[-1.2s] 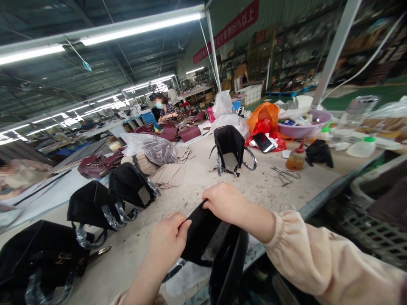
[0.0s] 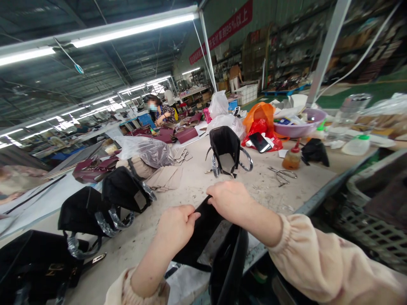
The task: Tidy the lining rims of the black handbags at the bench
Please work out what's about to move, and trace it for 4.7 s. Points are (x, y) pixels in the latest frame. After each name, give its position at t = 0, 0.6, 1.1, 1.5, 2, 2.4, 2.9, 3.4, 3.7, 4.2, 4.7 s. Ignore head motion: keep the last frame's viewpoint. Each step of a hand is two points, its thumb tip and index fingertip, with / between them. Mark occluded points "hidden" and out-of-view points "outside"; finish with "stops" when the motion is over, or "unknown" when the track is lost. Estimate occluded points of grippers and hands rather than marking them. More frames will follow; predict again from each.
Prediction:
black handbag: (212, 246) (211, 244) (212, 241) (211, 242) (220, 248) (215, 243) (205, 241) (201, 235) (200, 232) (198, 231) (195, 233)
left hand: (196, 213)/(191, 224) (205, 207)/(200, 212) (204, 200)/(200, 207) (196, 197)/(193, 206) (181, 214)/(178, 230) (176, 221)/(172, 234) (158, 242)/(148, 274) (203, 215)/(198, 215) (197, 204)/(194, 214) (196, 204)/(192, 213) (198, 202)/(193, 210)
right hand: (211, 198)/(214, 200) (211, 197)/(213, 198) (236, 221)/(229, 197) unknown

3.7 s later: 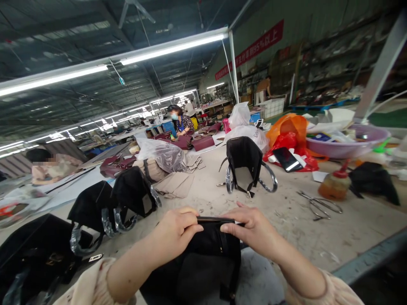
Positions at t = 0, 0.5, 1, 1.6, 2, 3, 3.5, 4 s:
black handbag: (200, 264) (197, 262) (194, 264) (194, 261) stops
left hand: (202, 224)/(196, 236) (201, 223)/(194, 234) (203, 222)/(196, 231) (201, 218)/(194, 228) (203, 219)/(198, 228) (198, 223)/(193, 229) (197, 217)/(190, 226) (197, 218)/(191, 226)
right hand: (221, 227)/(218, 227) (222, 223)/(223, 229) (223, 223)/(230, 234) (217, 228)/(216, 219) (216, 222)/(220, 228) (218, 221)/(222, 231) (218, 221)/(221, 228) (217, 219)/(219, 227)

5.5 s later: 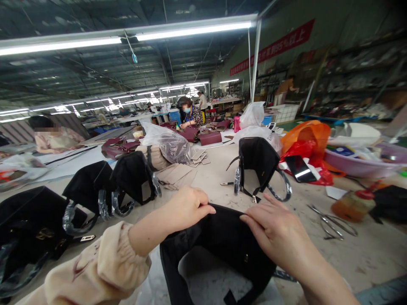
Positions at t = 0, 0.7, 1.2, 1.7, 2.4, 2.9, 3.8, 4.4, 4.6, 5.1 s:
black handbag: (216, 254) (212, 256) (218, 252) (226, 253) (235, 260) stops
left hand: (216, 211)/(204, 215) (216, 208)/(206, 216) (208, 213)/(200, 216) (214, 205)/(205, 210) (219, 208)/(211, 216) (221, 208)/(213, 214) (221, 211)/(216, 217) (210, 214)/(203, 220) (210, 210)/(203, 217) (210, 209)/(203, 216)
right hand: (246, 216)/(248, 224) (233, 213)/(232, 215) (231, 211)/(233, 220) (239, 213)/(242, 221) (230, 214)/(233, 220) (250, 221)/(256, 230) (231, 215)/(231, 217) (233, 210)/(235, 218) (234, 211)/(237, 219) (232, 211)/(230, 211)

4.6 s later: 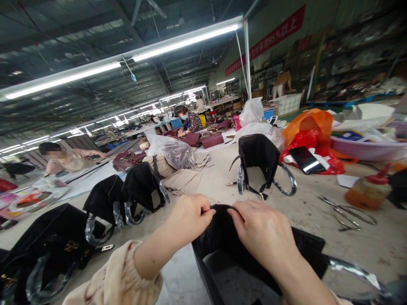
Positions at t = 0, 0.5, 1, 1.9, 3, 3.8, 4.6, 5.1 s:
black handbag: (242, 256) (242, 255) (244, 268) outside outside outside outside outside
left hand: (213, 211)/(207, 217) (213, 210)/(207, 217) (210, 213)/(206, 221) (207, 227)/(207, 232) (203, 232)/(202, 231) (200, 226)/(204, 230) (201, 225)/(203, 232) (203, 222)/(204, 229)
right hand: (235, 210)/(239, 217) (233, 210)/(232, 210) (226, 211)/(227, 220) (214, 229)/(220, 227) (215, 221)/(221, 228) (214, 223)/(221, 231) (215, 223)/(223, 231) (216, 218)/(222, 226)

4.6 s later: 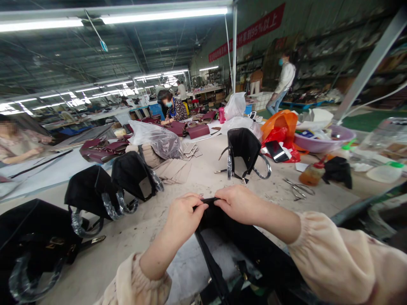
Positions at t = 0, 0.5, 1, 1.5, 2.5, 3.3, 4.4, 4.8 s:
black handbag: (242, 257) (243, 254) (241, 249) (240, 248) (244, 257) (241, 253) stops
left hand: (206, 205)/(207, 210) (206, 202)/(208, 208) (205, 200)/(206, 206) (204, 199)/(205, 205) (204, 202)/(208, 204) (204, 202)/(203, 194) (203, 198)/(206, 196) (205, 197)/(207, 198)
right hand: (217, 202)/(223, 207) (217, 198)/(221, 204) (214, 197)/(214, 199) (214, 196)/(215, 198) (211, 202)/(209, 201) (211, 199)/(209, 199) (211, 203)/(212, 200) (211, 198)/(216, 198)

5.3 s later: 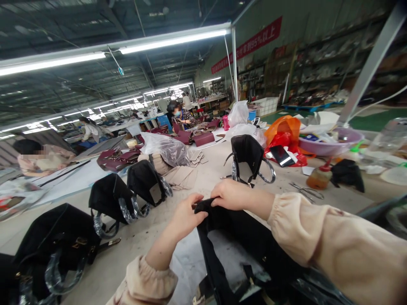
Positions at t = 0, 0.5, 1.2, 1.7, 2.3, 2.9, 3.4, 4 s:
black handbag: (245, 254) (239, 253) (240, 249) (240, 248) (243, 246) (243, 249) (240, 256) (239, 249)
left hand: (204, 213)/(205, 198) (200, 207)/(207, 205) (199, 203)/(194, 212) (208, 204)/(203, 203) (205, 199)/(204, 206) (206, 198)/(205, 203) (210, 199)/(209, 204) (210, 198)/(207, 203)

